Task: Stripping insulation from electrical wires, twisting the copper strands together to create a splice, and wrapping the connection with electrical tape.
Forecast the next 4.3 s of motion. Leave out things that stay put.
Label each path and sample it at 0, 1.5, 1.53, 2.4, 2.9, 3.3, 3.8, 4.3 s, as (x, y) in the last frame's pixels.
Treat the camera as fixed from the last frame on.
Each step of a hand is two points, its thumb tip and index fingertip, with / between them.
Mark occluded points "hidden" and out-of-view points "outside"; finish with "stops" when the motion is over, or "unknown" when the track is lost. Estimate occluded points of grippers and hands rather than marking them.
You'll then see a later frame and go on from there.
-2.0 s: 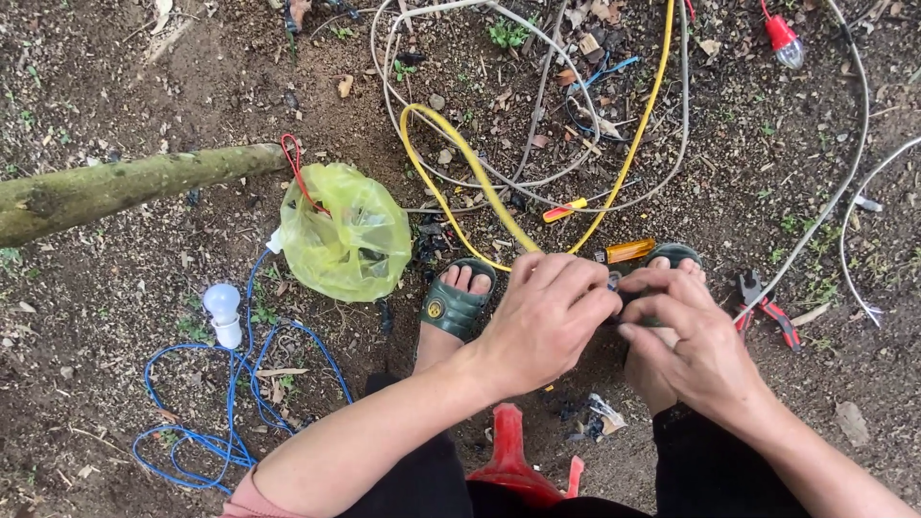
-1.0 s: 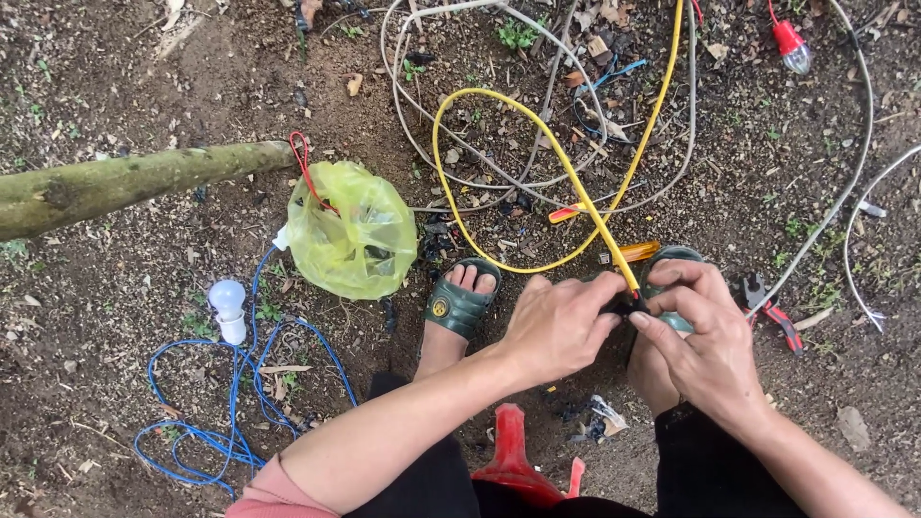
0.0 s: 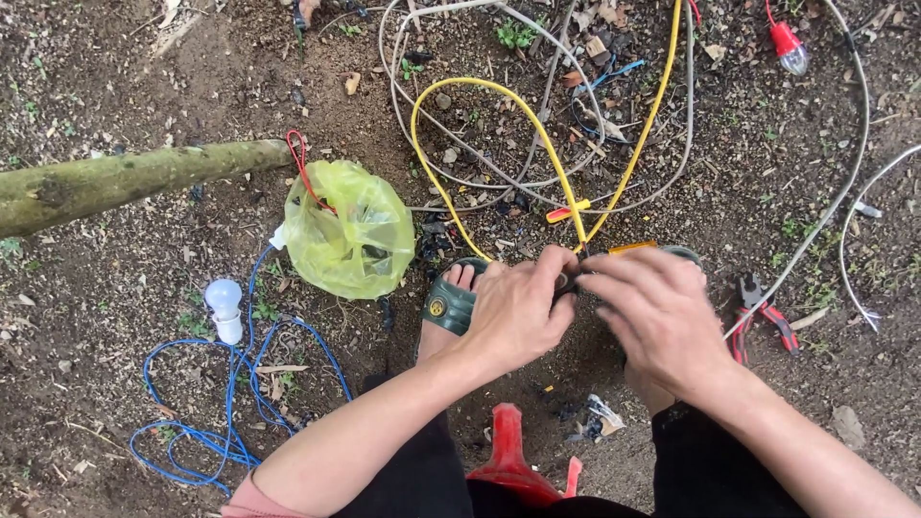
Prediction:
yellow cable: (497, 88) (489, 101) (490, 102) (512, 93) (507, 92) (443, 103) (449, 120) (446, 132)
black electrical tape roll: (564, 285) (516, 302) (517, 302) (366, 244) (349, 261) stops
left hand: (567, 303)/(572, 273) (512, 327)/(519, 287) (512, 325)/(519, 284) (385, 261)/(363, 227) (544, 243)/(584, 233) (591, 254)/(597, 251) (605, 270)/(597, 268) (593, 290)/(590, 289)
right hand: (597, 303)/(586, 278) (532, 315)/(546, 314) (533, 314)/(547, 313) (589, 262)/(586, 256) (585, 295)/(578, 291) (677, 285)/(666, 261) (629, 297)/(623, 285) (630, 305)/(617, 299)

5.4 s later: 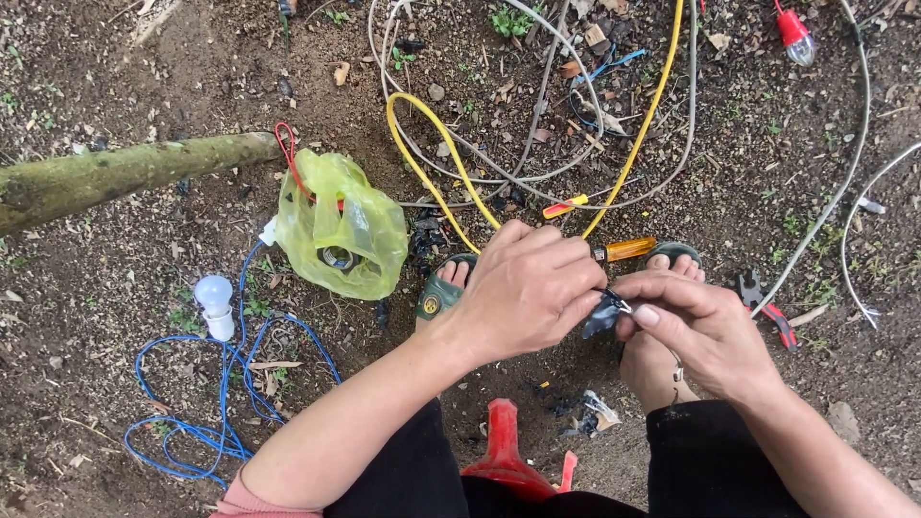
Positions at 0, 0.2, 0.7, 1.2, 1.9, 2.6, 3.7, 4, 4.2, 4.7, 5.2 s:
yellow cable: (435, 119) (440, 122) (437, 134) (431, 156) (433, 153) (440, 153) (462, 131) (461, 135) (460, 135) (457, 138) (434, 156)
long grey cable: (858, 155) (858, 157) (866, 166) (873, 166) (861, 162) stops
left hand: (601, 291)/(592, 290) (603, 304)/(586, 295) (601, 315)/(578, 313) (622, 292)/(616, 287) (621, 294)/(616, 290) (616, 311)/(627, 301) (612, 323)/(621, 293) (610, 321)/(602, 318) (604, 324)/(596, 316) (608, 319)/(604, 313) (609, 310)/(601, 288)
right hand: (635, 315)/(614, 304) (611, 322)/(616, 311) (630, 286)/(634, 280) (633, 294)/(638, 291) (623, 317)/(627, 302) (624, 318)/(629, 310) (632, 336)/(626, 340) (627, 341)/(630, 346) (625, 328)/(630, 313) (634, 311)/(642, 289) (622, 323)/(616, 307)

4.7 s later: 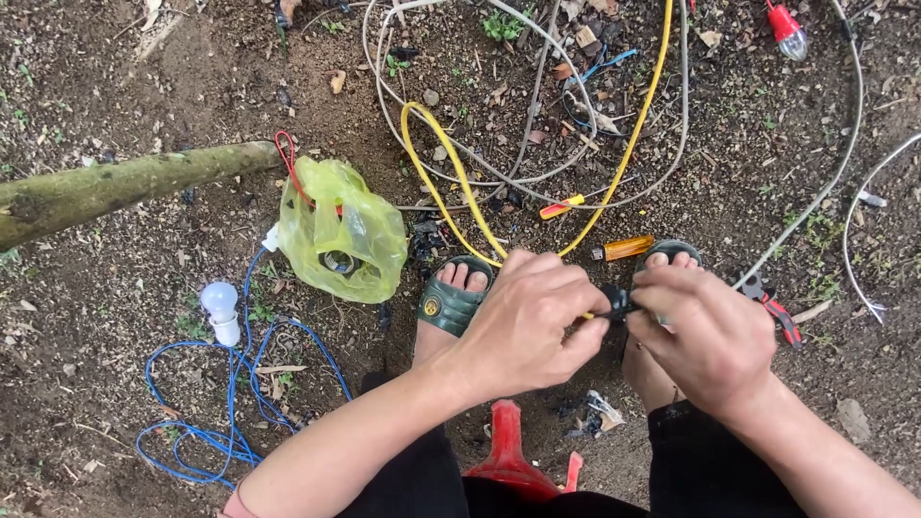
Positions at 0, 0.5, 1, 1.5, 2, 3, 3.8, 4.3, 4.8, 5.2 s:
yellow cable: (448, 144) (426, 162) (431, 155) (434, 158) (433, 157) (450, 149) (442, 155) (442, 159) (453, 157) (439, 170)
left hand: (601, 319)/(597, 313) (601, 311)/(595, 288) (606, 296)/(600, 310) (604, 303)/(613, 263) (589, 301)/(602, 303) (611, 334)/(615, 337) (605, 324)/(608, 311) (617, 319)/(628, 296) (606, 345)/(635, 269) (607, 322)/(594, 316)
right hand: (628, 311)/(635, 288) (617, 323)/(611, 307) (609, 318)/(590, 324) (621, 315)/(602, 319) (611, 317)/(607, 300) (623, 336)/(617, 343) (624, 338)/(620, 314) (630, 331)/(633, 321) (635, 345)/(635, 317) (627, 334)/(631, 311)

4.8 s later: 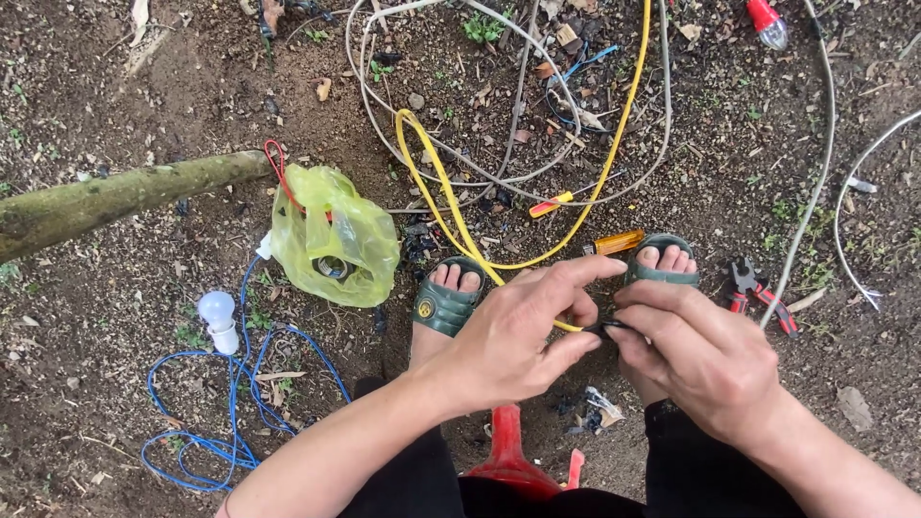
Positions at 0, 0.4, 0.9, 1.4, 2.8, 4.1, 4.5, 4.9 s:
yellow cable: (436, 161) (423, 174) (427, 172) (435, 171) (431, 174) (438, 164) stops
left hand: (593, 342)/(618, 265) (593, 319)/(580, 314) (584, 342)/(585, 349) (594, 350)/(580, 367) (589, 362)/(590, 360) (594, 329)/(594, 334) (611, 327)/(604, 321) (608, 333)/(600, 324)
right hand: (621, 341)/(620, 313) (614, 331)/(618, 308) (626, 336)/(606, 327) (609, 341)/(599, 342) (614, 350)/(593, 330) (617, 335)/(621, 340) (627, 334)/(615, 331) (622, 325)/(615, 333)

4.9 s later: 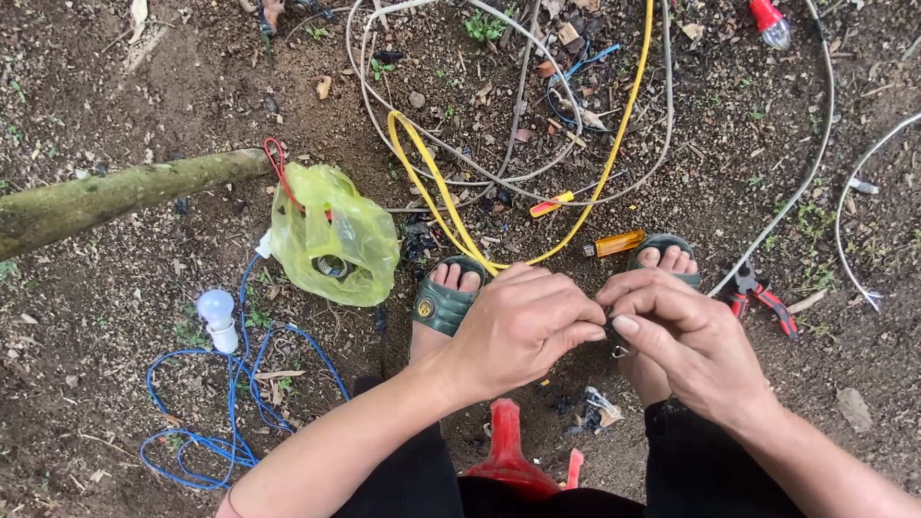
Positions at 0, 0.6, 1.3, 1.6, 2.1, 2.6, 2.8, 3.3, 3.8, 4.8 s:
yellow cable: (430, 163) (429, 166) (415, 168) (415, 176) (415, 171) (420, 162) (417, 162) (421, 160) (418, 158) (415, 169)
left hand: (606, 331)/(598, 322) (600, 316)/(584, 322) (588, 301)/(598, 296) (588, 312)/(590, 325) (582, 339)/(576, 332) (586, 303)/(569, 304) (592, 324)/(563, 311) (581, 308)/(570, 300) (574, 311)/(558, 316) (571, 319)/(568, 306)
right hand: (620, 324)/(613, 332) (626, 316)/(621, 310) (619, 318)/(619, 300) (607, 325)/(601, 319) (593, 333)/(593, 324) (606, 326)/(596, 319) (600, 330)/(590, 327) (600, 330)/(588, 330) (590, 335)/(579, 330) (593, 326)/(587, 320)

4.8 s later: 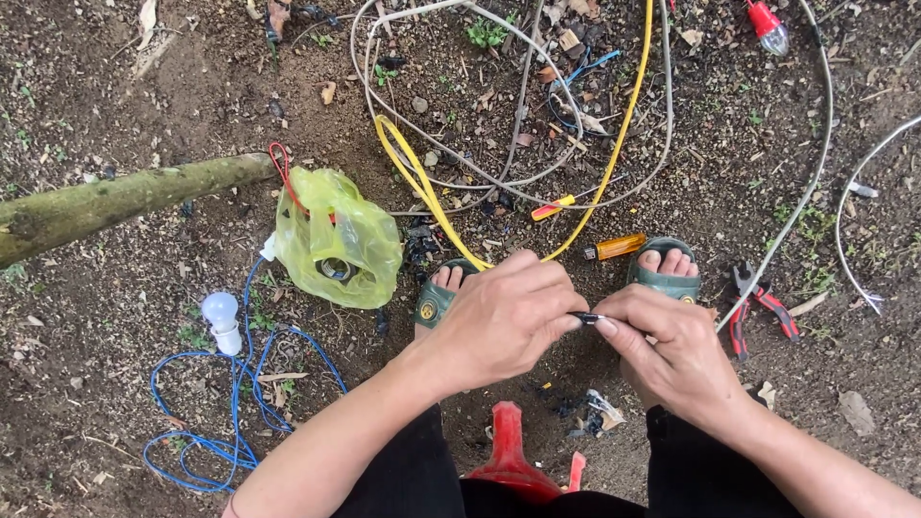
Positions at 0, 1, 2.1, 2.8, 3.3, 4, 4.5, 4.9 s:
yellow cable: (422, 173) (427, 164) (425, 171) (413, 181) (443, 158) (443, 151) (448, 152) (451, 149)
long grey cable: (825, 158) (828, 159) (825, 158) (827, 156) (823, 148) (820, 144) (824, 142) (831, 140)
left hand: (576, 321)/(573, 307) (591, 328)/(575, 317) (570, 316)/(557, 326) (560, 305)/(556, 312) (473, 302)/(479, 282) (476, 301)/(482, 285) (471, 300)/(481, 277) (580, 349)/(630, 335)
right hand: (597, 328)/(592, 322) (596, 326)/(583, 343) (600, 324)/(583, 323) (594, 311)/(580, 319) (603, 300)/(590, 321) (602, 309)/(589, 326) (605, 313)/(594, 322) (620, 316)/(610, 329)

